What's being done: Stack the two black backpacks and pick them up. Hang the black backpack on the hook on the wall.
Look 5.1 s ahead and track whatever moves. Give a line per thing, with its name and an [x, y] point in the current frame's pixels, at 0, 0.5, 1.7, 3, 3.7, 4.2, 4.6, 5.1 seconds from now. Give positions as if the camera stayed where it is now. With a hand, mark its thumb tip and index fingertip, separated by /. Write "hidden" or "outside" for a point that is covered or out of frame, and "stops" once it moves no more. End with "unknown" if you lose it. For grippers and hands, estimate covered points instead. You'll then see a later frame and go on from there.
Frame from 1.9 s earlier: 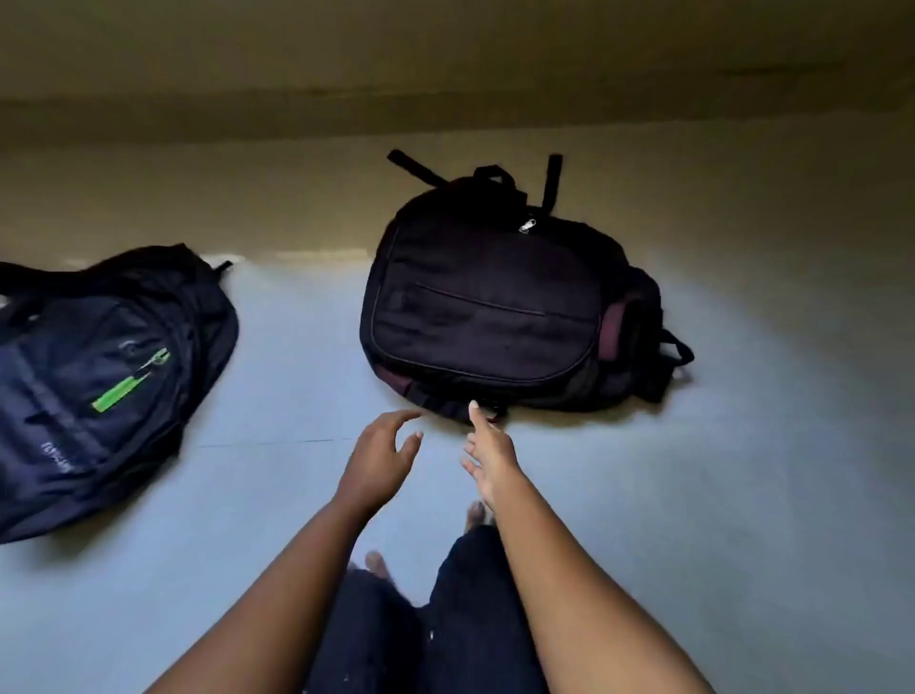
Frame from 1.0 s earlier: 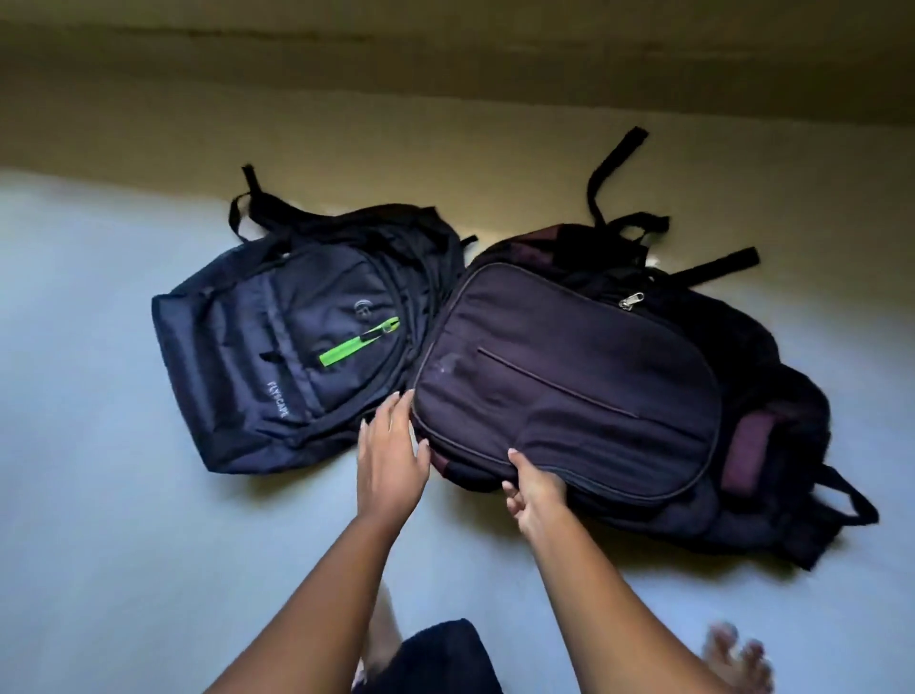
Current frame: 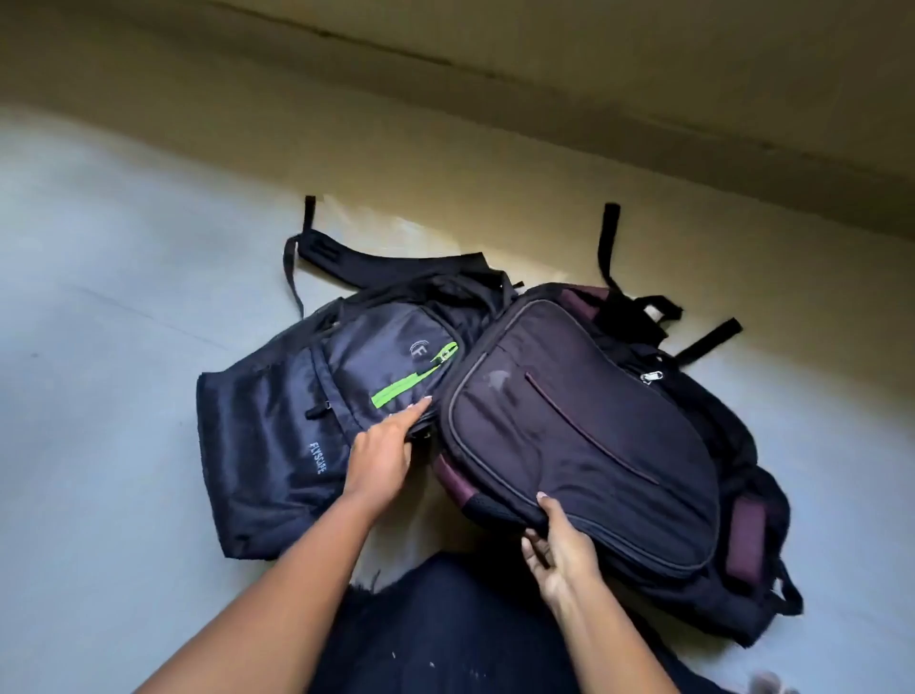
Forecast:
black backpack with green zipper: [336, 408] outside outside outside outside outside outside outside
left hand: [392, 441]/[424, 386] outside unknown
right hand: [534, 493]/[539, 512] outside outside outside outside outside outside outside

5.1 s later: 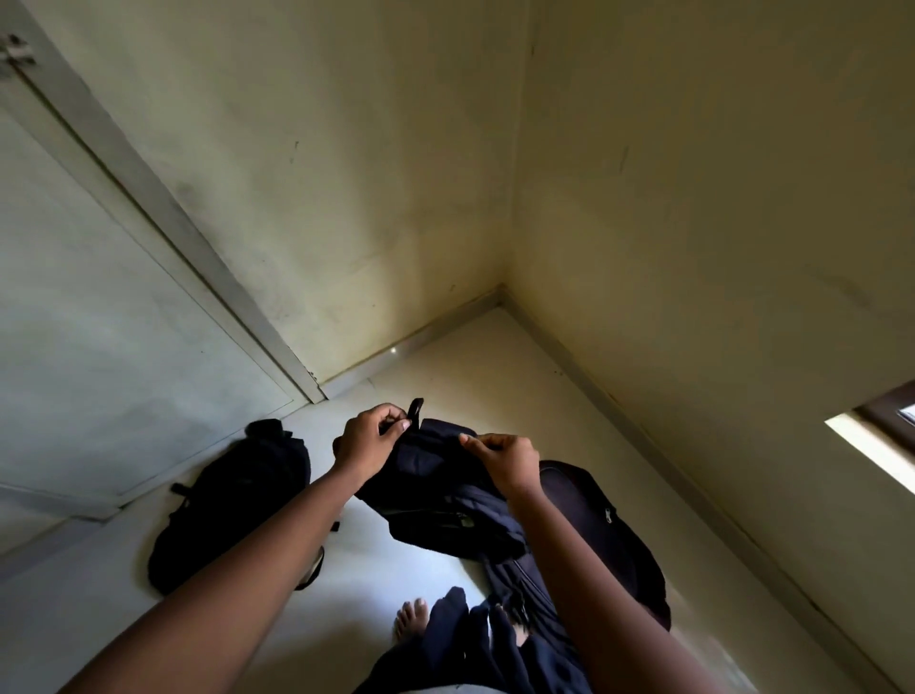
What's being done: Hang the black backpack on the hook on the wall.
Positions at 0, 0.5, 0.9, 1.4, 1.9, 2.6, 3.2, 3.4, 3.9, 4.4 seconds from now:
black backpack with green zipper: [436, 494] [359, 465] [295, 397] [333, 125] outside outside outside outside outside outside
left hand: [408, 423]/[405, 432] [365, 402]/[365, 404] [320, 288]/[322, 294] [348, 30]/[349, 35] outside outside unknown
right hand: [462, 435]/[471, 453] [390, 407]/[395, 398] [336, 282]/[345, 287] [362, 30]/[371, 38] outside outside unknown

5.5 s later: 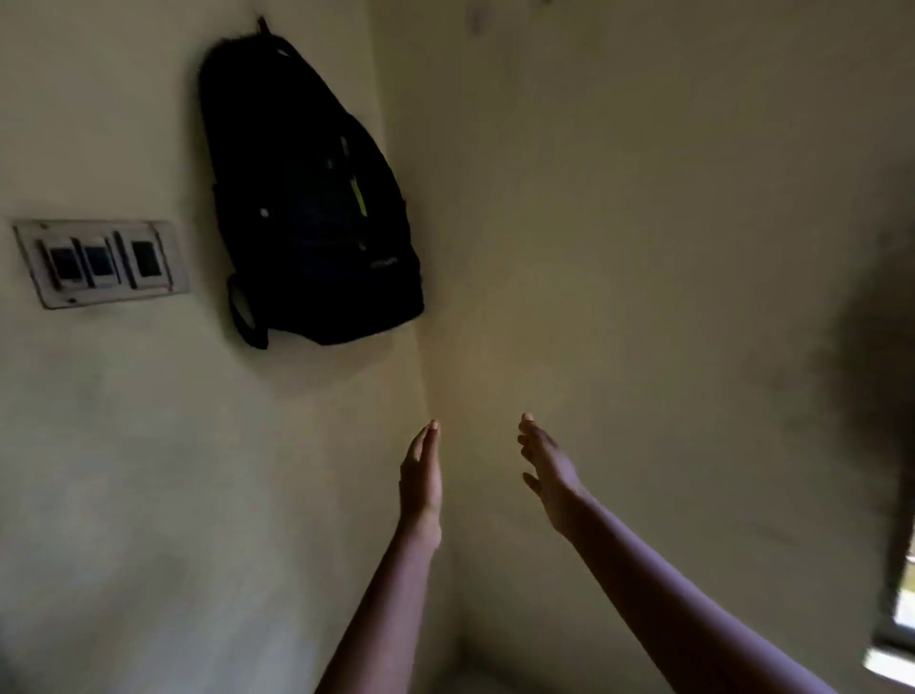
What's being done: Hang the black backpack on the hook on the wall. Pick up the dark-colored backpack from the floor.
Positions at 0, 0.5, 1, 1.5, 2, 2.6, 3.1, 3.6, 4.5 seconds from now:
left hand: [434, 422]/[434, 416] outside outside outside outside outside outside outside outside
right hand: [522, 412]/[515, 421] outside outside outside outside outside outside outside outside

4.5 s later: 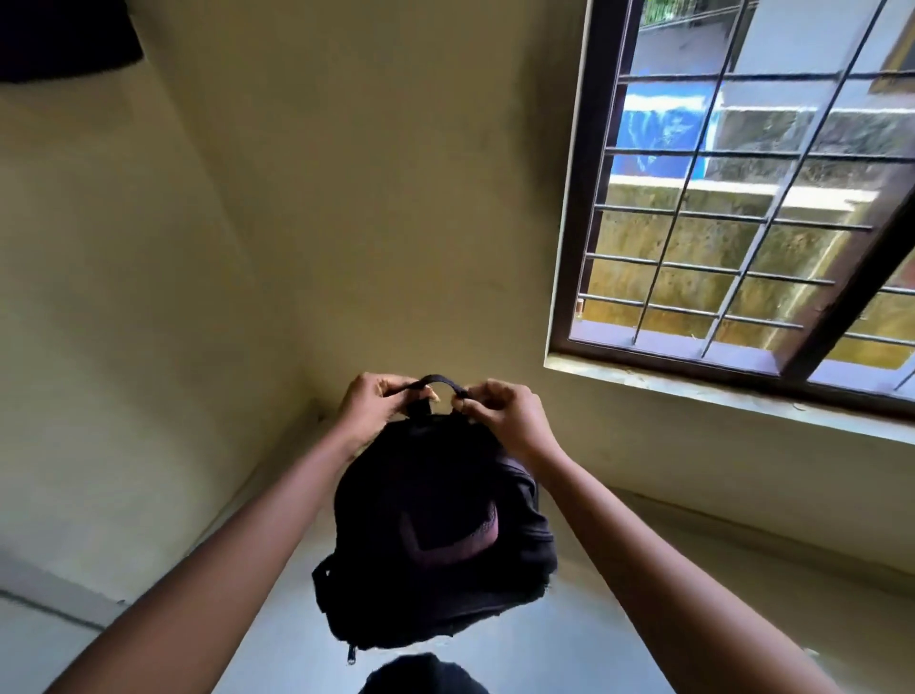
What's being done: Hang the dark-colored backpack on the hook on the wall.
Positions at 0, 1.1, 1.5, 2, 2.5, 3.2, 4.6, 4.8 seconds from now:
dark backpack with maroon trim: [436, 529] [441, 6] outside outside outside outside outside outside
left hand: [432, 394]/[437, 399] outside outside outside outside outside [201, 418]/[201, 395] outside
right hand: [455, 408]/[457, 405] outside outside outside outside outside [337, 346]/[329, 340] [271, 623]/[263, 598]

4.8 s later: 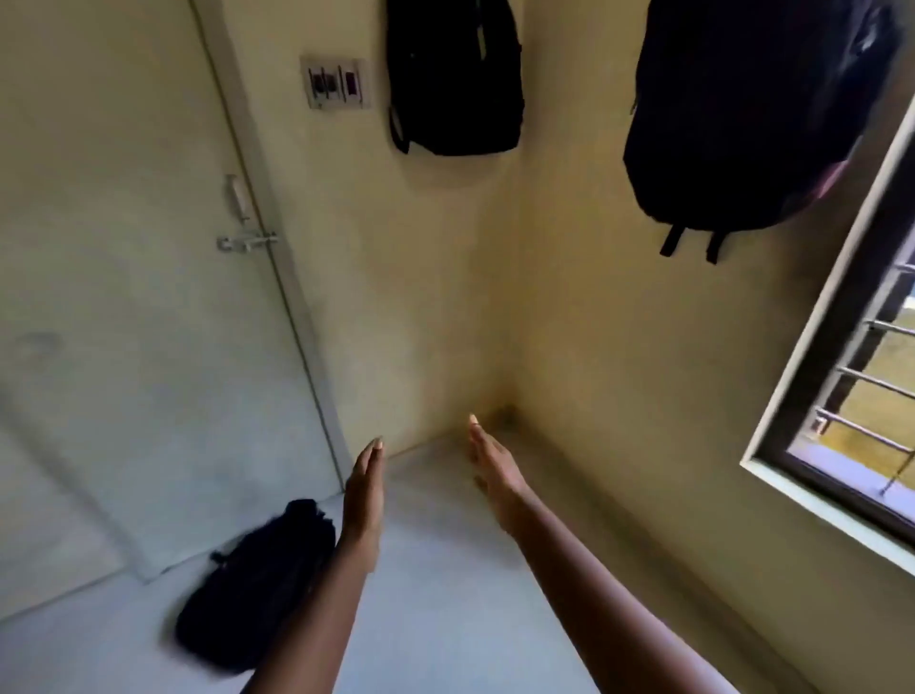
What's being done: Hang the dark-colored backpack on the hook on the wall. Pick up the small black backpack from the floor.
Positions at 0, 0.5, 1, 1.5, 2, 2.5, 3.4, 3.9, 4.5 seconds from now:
small black RBK backpack: [254, 590] [254, 590] [254, 590] [254, 590] [250, 583] [227, 525] [127, 502] [141, 494] [118, 512]
left hand: [378, 445]/[381, 436] [150, 565]/[162, 559] [149, 501]/[161, 507] [252, 507]/[255, 510] [272, 564]/[273, 565] [210, 515]/[211, 517] [140, 451]/[157, 458] [154, 472]/[156, 477] [144, 486]/[153, 492]
right hand: [466, 424]/[461, 425] [253, 525]/[260, 538] [212, 486]/[228, 513] [269, 531]/[271, 546] [273, 587]/[289, 594] [193, 522]/[205, 526] [138, 487]/[143, 501] [108, 492]/[124, 502] [173, 480]/[162, 478]

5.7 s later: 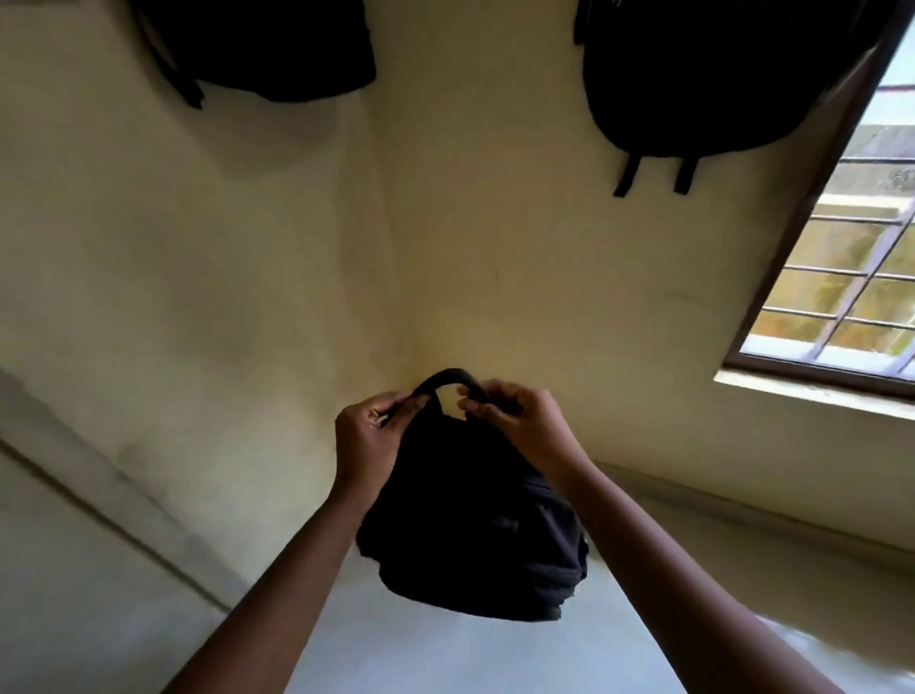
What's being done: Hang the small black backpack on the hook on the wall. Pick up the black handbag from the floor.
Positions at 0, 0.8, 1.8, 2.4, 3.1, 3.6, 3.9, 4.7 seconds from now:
small black RBK backpack: [472, 522] [453, 163] outside outside outside outside outside hidden
left hand: [421, 399]/[418, 391] [427, 53]/[426, 38] outside outside outside outside outside [552, 470]/[589, 471]
right hand: [465, 406]/[460, 396] [461, 40]/[455, 46] outside outside outside outside outside [614, 582]/[653, 568]

